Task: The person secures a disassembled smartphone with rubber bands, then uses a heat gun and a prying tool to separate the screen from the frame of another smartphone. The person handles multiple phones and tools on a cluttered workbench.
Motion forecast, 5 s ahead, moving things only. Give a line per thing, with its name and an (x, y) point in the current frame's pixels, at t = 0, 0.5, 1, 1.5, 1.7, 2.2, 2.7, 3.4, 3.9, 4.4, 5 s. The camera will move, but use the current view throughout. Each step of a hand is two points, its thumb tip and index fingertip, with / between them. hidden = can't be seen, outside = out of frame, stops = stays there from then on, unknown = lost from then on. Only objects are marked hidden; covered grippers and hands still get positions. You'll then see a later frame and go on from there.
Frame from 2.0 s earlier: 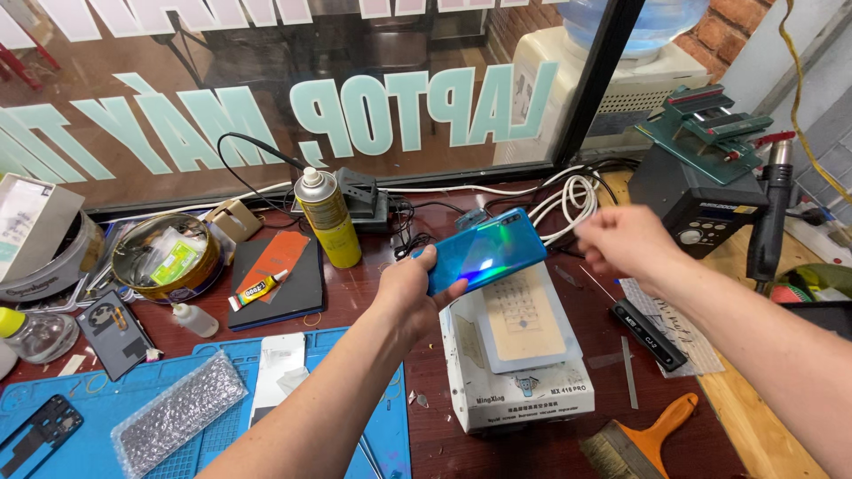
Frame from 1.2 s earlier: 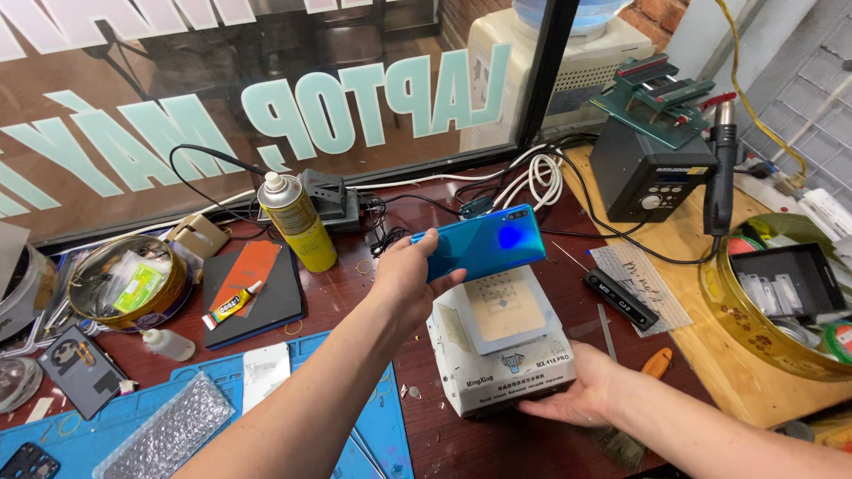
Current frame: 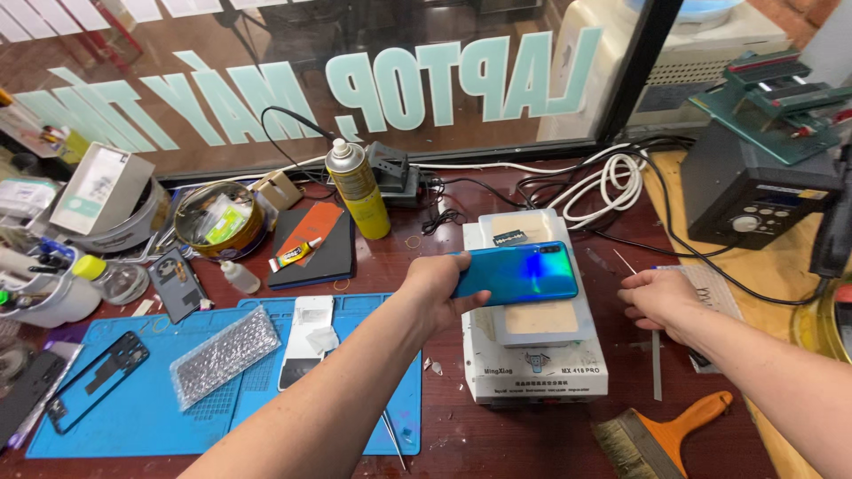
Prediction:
small clear dropper bottle: (240, 277) (240, 277) (240, 277) (240, 277) (240, 277) (247, 276) (270, 268) (582, 210) (602, 222) (600, 226) (638, 202)
double-edge razor blade: (510, 238) (520, 238) (522, 235) (522, 236) (526, 236) (526, 236) (526, 236) (523, 241) (543, 230) stops
thin clear plastic pry strip: (634, 349) (634, 349) (612, 350) (595, 200) (525, 201) hidden hidden hidden hidden hidden hidden
left hand: (464, 251)/(473, 263) (466, 259)/(467, 271) (468, 260)/(464, 276) (464, 247)/(463, 276) (433, 237)/(441, 267) (262, 278)/(216, 273) (272, 261)/(261, 264) (499, 269)/(461, 245) (494, 269)/(484, 247) (499, 268)/(490, 243) (509, 264)/(493, 236)
right hand: (618, 293)/(617, 284) (612, 330)/(606, 315) (612, 359)/(600, 348) (595, 211)/(587, 196) (537, 205)/(529, 203) (493, 227)/(488, 222) (564, 186)/(552, 190) (602, 209)/(592, 203) (622, 213)/(615, 214) (616, 218)/(614, 221) (681, 182)/(647, 210)

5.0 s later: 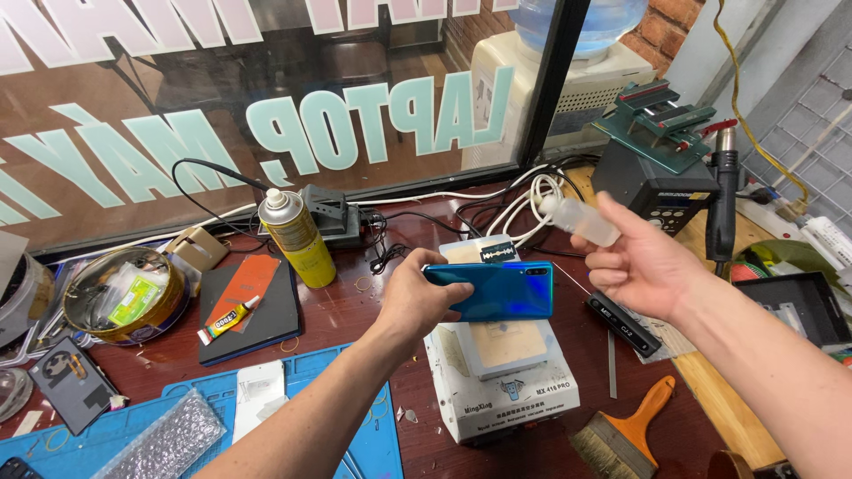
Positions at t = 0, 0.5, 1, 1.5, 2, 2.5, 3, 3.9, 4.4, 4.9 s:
blue smartphone: (489, 291) (490, 287) (494, 326) (494, 328) (490, 301) (496, 277) stops
small clear dropper bottle: (580, 221) (583, 259) (562, 299) (564, 307) stops
double-edge razor blade: (498, 251) (497, 264) (499, 358) (497, 363) (498, 304) (499, 246) stops
left hand: (467, 291)/(446, 265) (465, 290)/(447, 282) (459, 352)/(454, 331) (454, 360)/(454, 332) (462, 312)/(455, 298) (479, 263)/(474, 259) (492, 249)/(487, 238) (485, 247)/(484, 247) stops
right hand: (603, 195)/(578, 222) (587, 252)/(576, 271) (552, 317)/(560, 299) (567, 325)/(576, 295) (625, 268)/(624, 251) (519, 253)/(518, 246) (513, 249)/(514, 245) (510, 250)/(509, 246) stops

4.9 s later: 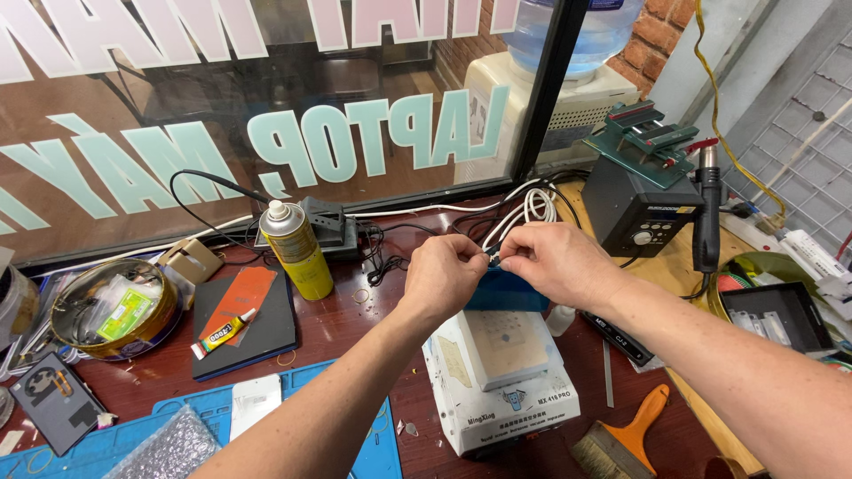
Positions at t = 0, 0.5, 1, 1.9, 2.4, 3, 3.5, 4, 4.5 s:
blue smartphone: (499, 289) (499, 289) (499, 290) (499, 291) (499, 290) (489, 289) (476, 294) (479, 283) (471, 242)
double-edge razor blade: (491, 255) (493, 253) (491, 254) (490, 258) (487, 257) (462, 225) hidden hidden hidden
left hand: (482, 259)/(480, 260) (482, 259)/(480, 259) (480, 259)/(480, 260) (482, 259)/(480, 261) (481, 258)/(477, 260) (448, 234)/(453, 241) (419, 294)/(406, 310) (443, 300)/(442, 295) (484, 230)/(475, 214)
right hand: (505, 266)/(509, 260) (508, 266)/(512, 259) (506, 269)/(509, 261) (502, 267)/(503, 262) (503, 267)/(503, 264) (502, 270)/(503, 265) (496, 280)/(498, 275) (494, 261)/(497, 255) (507, 253)/(504, 257)

